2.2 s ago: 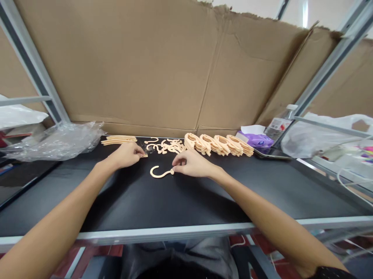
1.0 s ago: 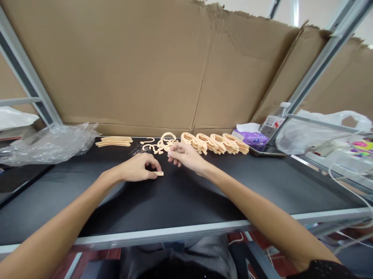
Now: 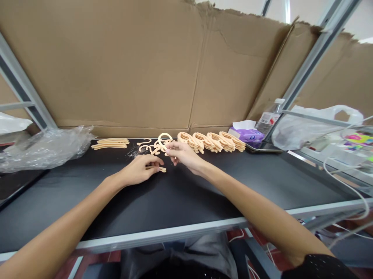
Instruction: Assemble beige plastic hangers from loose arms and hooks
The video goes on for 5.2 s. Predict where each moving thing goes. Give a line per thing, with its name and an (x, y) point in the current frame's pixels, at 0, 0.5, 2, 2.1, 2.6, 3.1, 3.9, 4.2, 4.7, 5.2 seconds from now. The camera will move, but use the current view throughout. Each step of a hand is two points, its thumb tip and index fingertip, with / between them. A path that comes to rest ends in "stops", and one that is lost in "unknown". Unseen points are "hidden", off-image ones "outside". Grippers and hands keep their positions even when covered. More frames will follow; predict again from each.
beige plastic hanger hook: (161, 143) (159, 153) (160, 154) (160, 154) (160, 154) (160, 156) (159, 155) (159, 155) (153, 147) (123, 142)
beige plastic hanger arm: (155, 168) (155, 166) (147, 163) (147, 163) (147, 164) (147, 163) (146, 164) (146, 164) (132, 159) (99, 158)
left hand: (164, 169)/(165, 168) (160, 166)/(162, 169) (158, 167)/(160, 171) (158, 167)/(159, 171) (158, 168)/(160, 171) (160, 168)/(160, 172) (160, 167)/(159, 171) (157, 167)/(159, 169) (147, 158)/(152, 155) (123, 147)/(121, 146)
right hand: (166, 151)/(166, 150) (165, 161)/(164, 161) (164, 163)/(164, 165) (164, 163)/(164, 165) (163, 164)/(163, 166) (164, 164)/(164, 167) (164, 164)/(163, 166) (163, 164)/(163, 165) (170, 156)/(166, 158) (169, 160)/(166, 159)

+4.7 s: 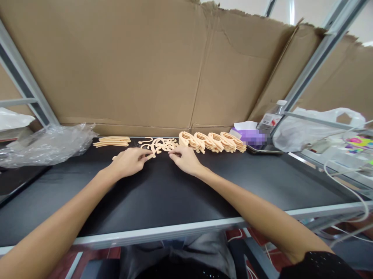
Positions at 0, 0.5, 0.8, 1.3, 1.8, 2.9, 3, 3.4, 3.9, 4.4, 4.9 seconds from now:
beige plastic hanger hook: (154, 146) (124, 140) (127, 140) (127, 140) (134, 143) (130, 134) (133, 137) (154, 134) (147, 143) (148, 141) (147, 149)
beige plastic hanger arm: (133, 157) (101, 155) (103, 155) (104, 154) (113, 155) hidden hidden hidden (124, 156) (127, 156) (134, 157)
beige plastic hanger arm: hidden hidden hidden hidden hidden (127, 163) (127, 163) (127, 163) (142, 172) (160, 159) (167, 151)
left hand: (149, 157)/(153, 154) (125, 146)/(123, 144) (125, 149)/(125, 147) (126, 149)/(127, 150) (131, 148)/(131, 153) (130, 143)/(131, 141) (132, 146)/(132, 144) (152, 143)/(152, 144) (151, 155)/(148, 155) (155, 154)/(151, 156) (159, 164)/(155, 166)
right hand: (171, 155)/(167, 157) (170, 159)/(167, 159) (169, 159)/(166, 160) (169, 159)/(166, 160) (170, 159)/(166, 160) (138, 198)/(132, 184) (138, 198)/(133, 184) (138, 190)/(138, 178) (152, 176)/(151, 173) (167, 155)/(164, 159) (158, 156)/(162, 158)

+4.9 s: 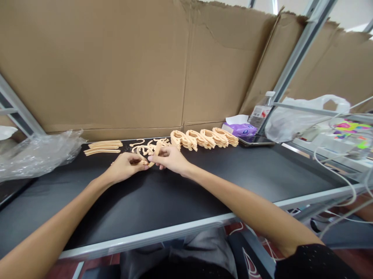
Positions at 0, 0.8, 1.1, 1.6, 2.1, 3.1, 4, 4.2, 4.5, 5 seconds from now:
beige plastic hanger hook: (136, 152) (146, 163) (144, 166) (138, 166) (140, 168) (139, 166) (131, 155) (131, 158) (131, 155) (121, 146)
beige plastic hanger arm: (157, 153) (166, 155) (164, 154) (163, 156) (163, 157) (162, 160) (165, 152) (166, 154) (166, 148) (160, 141)
left hand: (150, 166)/(147, 168) (149, 166)/(149, 165) (149, 164)/(149, 164) (147, 163)/(149, 164) (146, 165)/(150, 164) (141, 164)/(147, 163) (152, 161)/(147, 159) (151, 165)/(147, 163) (151, 160)/(147, 157) (145, 154)/(142, 152)
right hand: (147, 159)/(152, 161) (158, 161)/(158, 161) (156, 157)/(155, 158) (156, 158)/(152, 159) (161, 159)/(152, 161) (158, 161)/(152, 164) (159, 156)/(157, 155) (158, 159)/(155, 159) (157, 150)/(159, 152) (167, 137)/(167, 139)

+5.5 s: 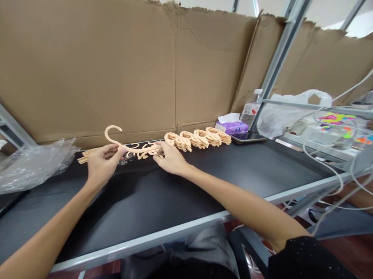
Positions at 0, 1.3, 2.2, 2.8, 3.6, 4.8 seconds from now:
beige plastic hanger hook: (109, 136) (107, 140) (102, 138) (107, 140) (111, 141) (107, 143)
beige plastic hanger arm: hidden (96, 167) (96, 167) (96, 167) (99, 167) (92, 179)
beige plastic hanger arm: (142, 150) (138, 158) (135, 156) (140, 159) (141, 161) (136, 161)
left hand: (126, 149)/(123, 147) (123, 149)/(120, 152) (119, 149)/(117, 150) (122, 151)/(121, 151) (125, 152)/(123, 152) (144, 162)/(146, 150)
right hand: (155, 156)/(155, 143) (159, 159)/(159, 161) (157, 149)/(157, 155) (158, 149)/(159, 149) (154, 153)/(156, 155) (148, 158)/(153, 164)

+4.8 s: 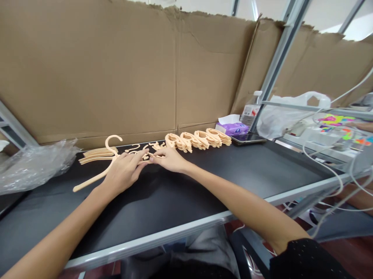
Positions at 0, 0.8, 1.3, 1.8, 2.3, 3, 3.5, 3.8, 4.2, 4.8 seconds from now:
beige plastic hanger hook: (108, 144) (100, 158) (98, 167) (99, 162) (99, 164) (101, 163) (98, 163) (97, 162) (96, 164) (91, 171)
beige plastic hanger arm: (93, 180) (91, 183) (90, 182) (90, 182) (92, 181) (93, 181) (88, 184) (90, 181) (89, 179) (81, 178)
beige plastic hanger arm: (137, 161) (137, 168) (138, 171) (137, 172) (137, 173) (138, 173) (136, 172) (135, 172) (136, 171) (131, 168)
beige notched hanger end piece: (156, 157) (157, 157) (160, 167) (160, 168) (160, 171) (161, 171) (157, 169) (158, 167) (158, 163) (153, 145)
left hand: (145, 163)/(147, 150) (143, 169)/(148, 169) (145, 170)/(148, 172) (148, 171)/(147, 174) (150, 172)/(148, 175) (148, 173)/(148, 175) (148, 172)/(146, 175) (146, 172)/(145, 175) (146, 169)/(144, 172) (145, 163)/(141, 164)
right hand: (149, 159)/(154, 164) (158, 158)/(159, 162) (158, 166)/(161, 170) (159, 167)/(160, 171) (159, 169)/(160, 173) (160, 169)/(160, 173) (159, 169)/(161, 172) (159, 169)/(159, 172) (156, 164)/(158, 164) (149, 156)/(149, 155)

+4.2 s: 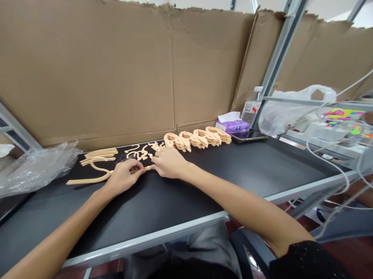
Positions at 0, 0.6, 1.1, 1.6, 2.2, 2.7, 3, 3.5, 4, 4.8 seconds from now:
beige plastic hanger hook: (95, 166) (90, 173) (103, 162) (115, 127) (84, 156) (96, 153) (104, 152) (104, 156) (103, 160) (114, 161)
beige plastic hanger arm: (88, 181) (80, 180) (93, 175) (109, 152) (93, 146) (134, 140) (143, 143) (139, 155) (135, 167) (133, 170)
beige plastic hanger arm: (134, 171) (130, 169) (132, 171) (141, 147) (126, 160) (116, 188) (113, 193) (96, 189) (79, 185) (98, 179)
beige notched hanger end piece: (157, 164) (150, 145) (144, 148) (162, 131) (154, 175) (84, 236) (73, 241) (57, 214) (44, 192) (62, 186)
beige notched hanger end piece: hidden hidden hidden hidden hidden hidden hidden (154, 163) (156, 158) (147, 167)
left hand: (145, 170)/(143, 172) (143, 164)/(139, 165) (144, 166)/(139, 168) (136, 158)/(134, 167) (115, 149)/(118, 148) (129, 150)/(137, 161) (134, 154)/(140, 170) unknown
right hand: (154, 164)/(156, 164) (146, 157)/(147, 156) (149, 162)/(150, 163) (157, 143)/(155, 140) (147, 176)/(137, 173) (159, 161)/(160, 161) (154, 163)/(155, 158) (152, 167)/(156, 166) (158, 157)/(159, 160) (146, 164)/(148, 171)

